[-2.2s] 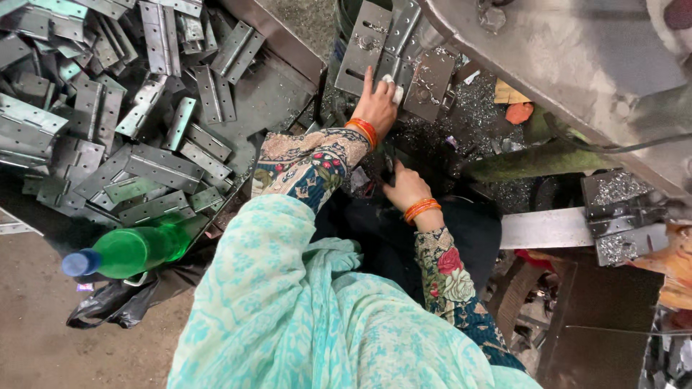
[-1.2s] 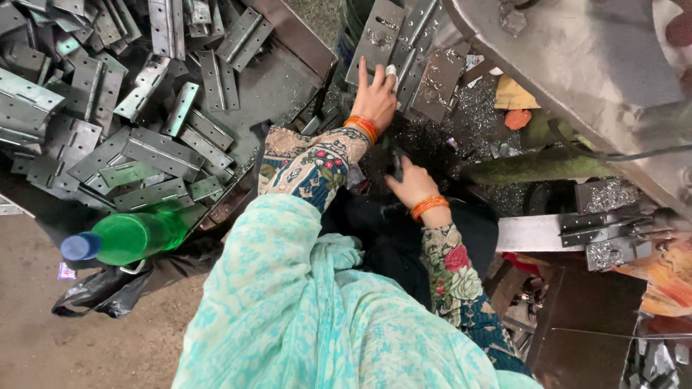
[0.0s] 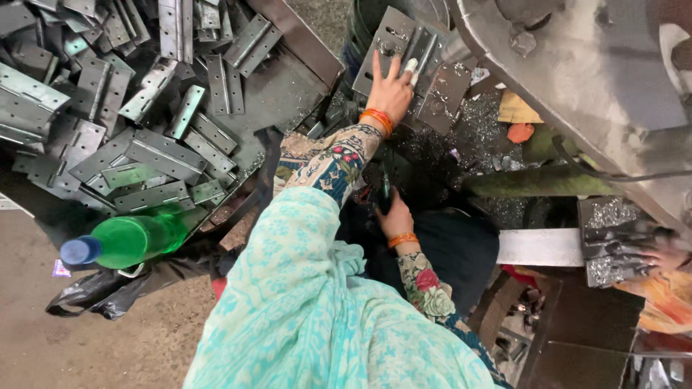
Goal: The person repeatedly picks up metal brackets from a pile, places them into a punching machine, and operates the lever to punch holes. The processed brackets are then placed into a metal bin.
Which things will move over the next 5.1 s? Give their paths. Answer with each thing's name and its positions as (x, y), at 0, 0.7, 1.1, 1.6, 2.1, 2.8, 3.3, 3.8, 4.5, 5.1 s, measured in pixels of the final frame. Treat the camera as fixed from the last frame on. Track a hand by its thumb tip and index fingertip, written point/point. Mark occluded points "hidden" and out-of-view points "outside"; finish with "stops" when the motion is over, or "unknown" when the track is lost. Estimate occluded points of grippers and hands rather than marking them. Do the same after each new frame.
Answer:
dark machine lever handle: (385, 192) (398, 171) (398, 163) (397, 160) (395, 161) (398, 160) (401, 161) (407, 174) stops
perforated steel hinge: (417, 56) (421, 58) (418, 59) (415, 60) (412, 73) (407, 90) (404, 100) (409, 125) (408, 123) (405, 92)
left hand: (401, 93)/(401, 85) (403, 83)/(409, 61) (397, 95)/(396, 83) (398, 102)/(393, 94) (391, 117)/(385, 110) (385, 130)/(379, 123) (390, 130)/(387, 117) (394, 133)/(398, 119) (396, 126)/(399, 114) (391, 120)/(387, 105)
right hand: (373, 206)/(391, 185) (388, 184)/(403, 158) (392, 181)/(407, 158) (393, 177)/(409, 167) (393, 177)/(408, 166) (394, 176)/(409, 163) (395, 174)/(410, 162) (417, 146)/(428, 129) (413, 133)/(426, 134) (397, 177)/(415, 156)

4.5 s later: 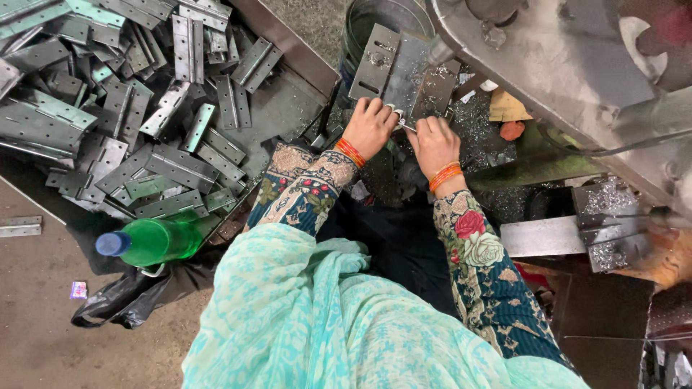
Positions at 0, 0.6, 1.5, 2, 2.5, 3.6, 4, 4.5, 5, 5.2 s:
dark machine lever handle: (404, 168) (406, 164) (382, 196) (402, 170) (403, 173) (406, 178) (399, 167) (382, 195) (388, 184) (388, 183)
perforated steel hinge: (402, 121) (401, 96) (412, 52) (411, 62) (398, 105) (399, 101) (400, 94) (398, 92) (401, 80) (402, 76)
left hand: (392, 124)/(394, 113) (390, 122)/(385, 110) (402, 76)/(400, 70) (397, 97)/(392, 88) (386, 132)/(383, 119) (392, 112)/(386, 92) (390, 123)/(392, 107) (382, 119)/(383, 108) (388, 106)/(387, 98) (391, 101)/(390, 88)
right hand: (408, 130)/(420, 130) (396, 172)/(412, 152) (375, 213)/(396, 186) (394, 184)/(410, 163) (394, 184)/(409, 165) (401, 137)/(402, 120) (390, 177)/(405, 152) (373, 205)/(391, 185) (380, 195)/(397, 172) (380, 198)/(397, 175)

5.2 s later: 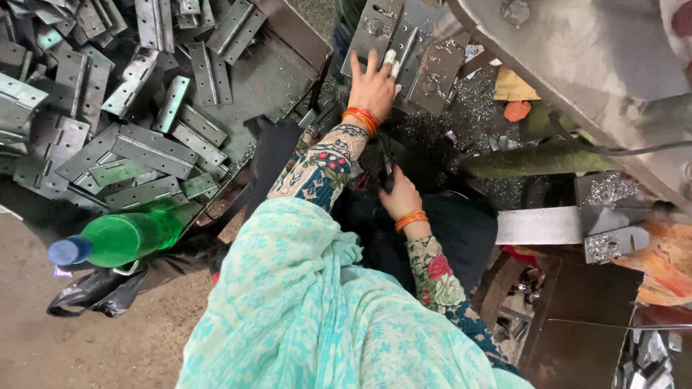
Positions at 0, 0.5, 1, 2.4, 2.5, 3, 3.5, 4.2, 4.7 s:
dark machine lever handle: (387, 174) (383, 188) (394, 162) (381, 183) (382, 180) (389, 154) (378, 150) (386, 155) (391, 160)
perforated steel hinge: (405, 56) (408, 60) (411, 49) (419, 29) (421, 21) (408, 31) stops
perforated steel hinge: (154, 151) (154, 151) (154, 151) (154, 151) (154, 151) (154, 151) (140, 148) (161, 120) (363, 83)
left hand: (393, 84)/(392, 69) (391, 88)/(388, 79) (395, 81)/(394, 75) (406, 68)/(402, 53) (407, 68)/(402, 57) (309, 90)/(303, 75) (190, 168)/(162, 153) (165, 134)/(159, 111) (352, 71)/(335, 44)
right hand: (379, 190)/(397, 164) (373, 196)/(392, 169) (388, 181)/(403, 157) (372, 195)/(391, 170) (374, 193)/(392, 168) (382, 168)/(396, 147) (377, 169)/(391, 150) (380, 172)/(395, 147) (383, 173)/(397, 150)

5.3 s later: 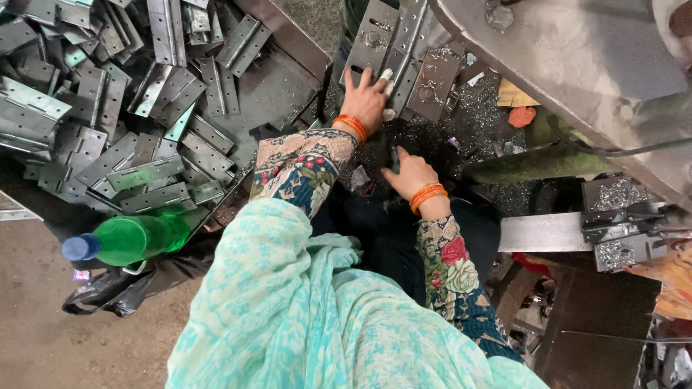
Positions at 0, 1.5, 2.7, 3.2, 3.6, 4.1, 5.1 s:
dark machine lever handle: (394, 160) (389, 175) (396, 167) (392, 176) (380, 185) (395, 166) (380, 179)
perforated steel hinge: (402, 59) (406, 56) (410, 61) (411, 58) (411, 40) (417, 36) (417, 27)
left hand: (380, 112)/(382, 94) (391, 88)/(387, 83) (393, 92)/(390, 88) (394, 86)/(394, 80) (398, 77)/(399, 71) (397, 77)/(396, 68) (396, 71)/(397, 58)
right hand: (384, 173)/(401, 148) (381, 188)/(399, 162) (387, 185)/(403, 161) (383, 186)/(398, 163) (371, 196)/(389, 173) (387, 183)/(401, 161) (373, 195)/(390, 174)

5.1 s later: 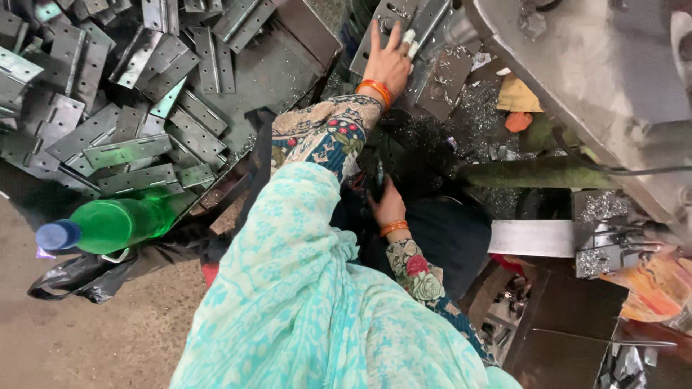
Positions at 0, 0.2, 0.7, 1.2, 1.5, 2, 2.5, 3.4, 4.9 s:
dark machine lever handle: (377, 182) (385, 177) (390, 170) (403, 173) (400, 178) (400, 178) (383, 184) (377, 193) (378, 180)
perforated steel hinge: (428, 32) (425, 39) (401, 90) (401, 98) (430, 98) (406, 78) (409, 83) (412, 68) (425, 31)
left hand: (404, 74)/(405, 61) (400, 76)/(399, 65) (381, 120)/(380, 108) (393, 107)/(394, 98) (405, 82)/(404, 71) (391, 110)/(389, 86) (385, 109)/(389, 100) (393, 95)/(391, 90) (408, 78)/(402, 60)
right hand: (369, 197)/(387, 178) (377, 190)/(393, 170) (382, 182)/(396, 164) (400, 164)/(411, 150) (434, 128)/(445, 118) (401, 127)/(407, 109) (372, 199)/(393, 175) (366, 199)/(386, 181) (368, 190)/(385, 169)

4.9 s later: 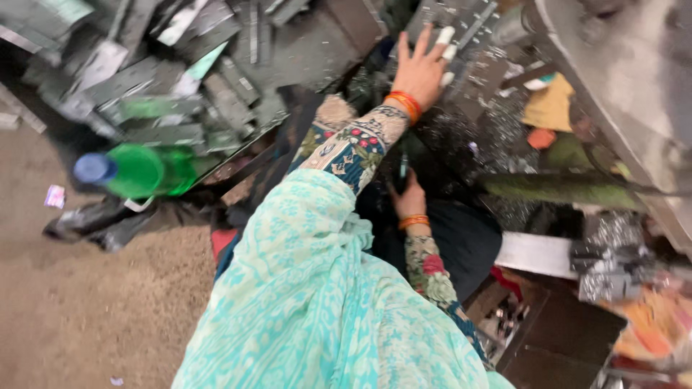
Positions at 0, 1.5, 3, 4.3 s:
dark machine lever handle: (401, 175) (411, 159) (410, 170) (408, 180)
perforated steel hinge: (160, 107) (222, 87) (465, 48) (469, 61)
left hand: (447, 76)/(443, 57) (248, 74)/(252, 65) (422, 107)/(422, 99) (426, 106)/(424, 95)
right hand: (389, 184)/(409, 166) (402, 176)/(419, 157) (399, 181)/(419, 161) (396, 187)/(416, 166)

